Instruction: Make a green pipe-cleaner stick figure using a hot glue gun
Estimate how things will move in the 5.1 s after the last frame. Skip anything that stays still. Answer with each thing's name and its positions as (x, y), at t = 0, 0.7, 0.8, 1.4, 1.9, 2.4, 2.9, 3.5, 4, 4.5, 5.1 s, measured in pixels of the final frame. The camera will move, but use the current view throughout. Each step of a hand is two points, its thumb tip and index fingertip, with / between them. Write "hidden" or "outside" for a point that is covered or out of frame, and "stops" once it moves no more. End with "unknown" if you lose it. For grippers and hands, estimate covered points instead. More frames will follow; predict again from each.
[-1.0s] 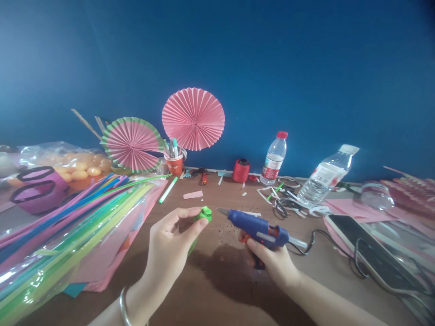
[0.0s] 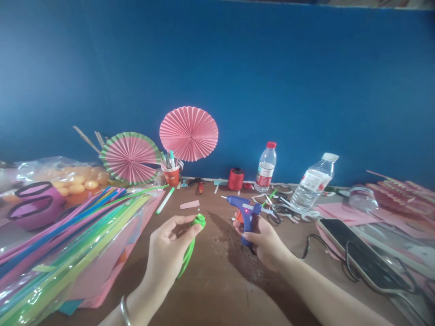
green pipe-cleaner figure: (199, 223) (204, 226) (206, 228) (225, 253) (225, 256) (225, 255) (225, 255) (221, 250) stops
left hand: (198, 225)/(194, 221) (203, 230)/(200, 225) (206, 233)/(203, 227) (225, 256)/(224, 251) (226, 260)/(225, 254) (227, 261)/(223, 255) (226, 262)/(222, 257) (220, 252)/(210, 245) (220, 252)/(211, 245) (220, 253)/(211, 247) (224, 255)/(215, 249)
right hand: (244, 236)/(242, 215) (259, 227)/(247, 209) (254, 231)/(243, 219) (231, 250)/(231, 247) (230, 255)/(232, 252) (230, 259)/(233, 256) (230, 258)/(232, 257) (238, 275)/(238, 236) (236, 285)/(227, 244) (235, 282)/(227, 243) (234, 269)/(226, 249)

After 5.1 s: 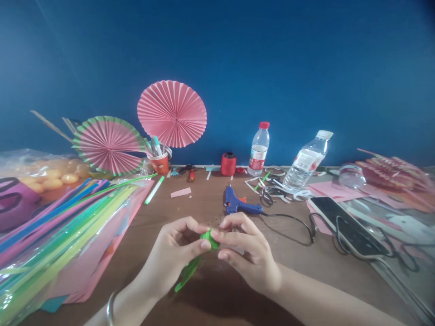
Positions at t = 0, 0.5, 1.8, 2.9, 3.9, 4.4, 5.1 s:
left hand: (212, 241)/(202, 237) (214, 255)/(208, 244) (210, 235)/(205, 236) (213, 238)/(210, 228) (212, 233)/(206, 234) (212, 234)/(211, 227) (212, 236)/(209, 232)
right hand: (223, 255)/(214, 235) (219, 256)/(214, 249) (223, 241)/(219, 233) (224, 236)/(218, 232) (217, 245)/(214, 228) (215, 247)/(211, 228) (213, 248)/(213, 227)

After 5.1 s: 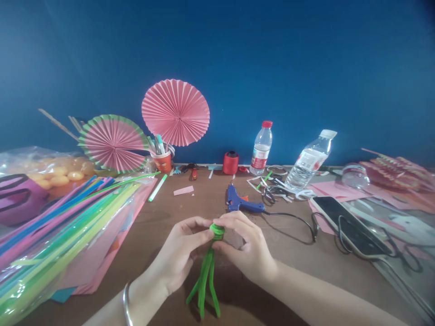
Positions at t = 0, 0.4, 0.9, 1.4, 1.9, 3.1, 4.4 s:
green pipe-cleaner figure: (217, 233) (216, 234) (219, 243) (217, 237) stops
left hand: (215, 232)/(212, 228) (216, 234)/(213, 229) (219, 239)/(213, 237) (217, 235)/(213, 232) (216, 236)/(216, 229) (217, 242)/(214, 233) (215, 230)/(216, 223)
right hand: (216, 244)/(215, 224) (225, 234)/(219, 227) (222, 238)/(219, 236) (223, 242)/(220, 230) (223, 243)/(225, 234) (222, 248)/(222, 235) (222, 229)/(224, 227)

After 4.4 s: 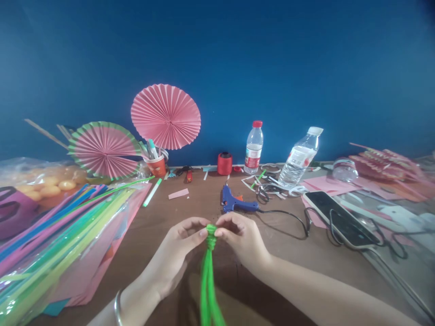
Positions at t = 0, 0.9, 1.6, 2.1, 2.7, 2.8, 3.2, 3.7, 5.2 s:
left hand: (208, 232)/(208, 226) (203, 233)/(205, 222) (208, 238)/(211, 232) (209, 242)/(209, 229) (212, 242)/(210, 233) (212, 243)/(210, 233) (209, 240)/(211, 226) (208, 242)/(210, 230) (207, 239)/(204, 240)
right hand: (215, 231)/(218, 229) (213, 239)/(209, 235) (216, 236)/(213, 237) (213, 243)/(206, 234) (216, 242)/(211, 233) (215, 244)/(211, 234) (218, 238)/(213, 230) (214, 238)/(209, 232) (220, 243)/(217, 235)

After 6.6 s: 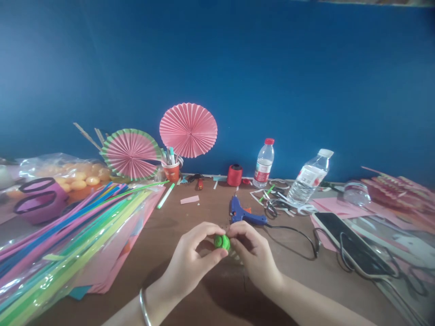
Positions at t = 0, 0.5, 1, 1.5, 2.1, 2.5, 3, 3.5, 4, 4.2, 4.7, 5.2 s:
green pipe-cleaner figure: (222, 243) (222, 241) (225, 243) (225, 242) (225, 242) (224, 243) (229, 251) (224, 245) (224, 238) (224, 240) (225, 243) (226, 238)
left hand: (224, 252)/(225, 236) (223, 248)/(225, 238) (218, 246)/(224, 238) (223, 249)/(224, 237) (222, 247)/(224, 239) (220, 248)/(226, 241) (223, 254)/(229, 247) (221, 250)/(224, 244) (223, 242)/(224, 235) (222, 242)/(223, 236) (222, 245)/(224, 238) (214, 241)/(223, 233)
right hand: (232, 240)/(229, 239) (228, 249)/(228, 243) (227, 253)/(227, 239) (230, 251)/(228, 243) (227, 250)/(224, 243) (227, 247)/(228, 252) (229, 242)/(229, 256) (226, 248)/(224, 246) (229, 247)/(219, 239) (229, 248)/(226, 237) (230, 240)/(231, 244) (230, 233)/(229, 242)

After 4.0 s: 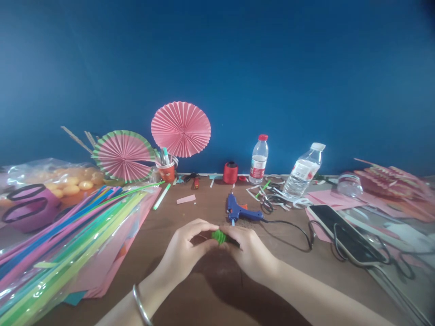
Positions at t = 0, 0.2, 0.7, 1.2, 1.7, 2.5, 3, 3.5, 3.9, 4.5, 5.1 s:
green pipe-cleaner figure: (219, 236) (219, 237) (220, 241) (221, 236) (220, 237) (217, 237) (217, 237) (212, 230) (212, 231) (210, 245) (213, 246)
left hand: (218, 240)/(219, 233) (217, 240)/(218, 234) (217, 243)/(219, 236) (209, 239)/(217, 231) (212, 243)/(219, 233) (213, 235)/(215, 228) (211, 232)/(215, 228) (211, 233)/(213, 221) (210, 231)/(212, 218) (217, 258)/(216, 241) (215, 255)/(218, 243)
right hand: (224, 245)/(215, 238) (225, 245)/(221, 235) (224, 238)/(226, 241) (224, 231)/(224, 239) (223, 234)/(223, 243) (221, 241)/(219, 237) (221, 241)/(219, 239) (221, 233)/(216, 242) (217, 239)/(217, 255) (223, 244)/(226, 265) (226, 247)/(231, 268)

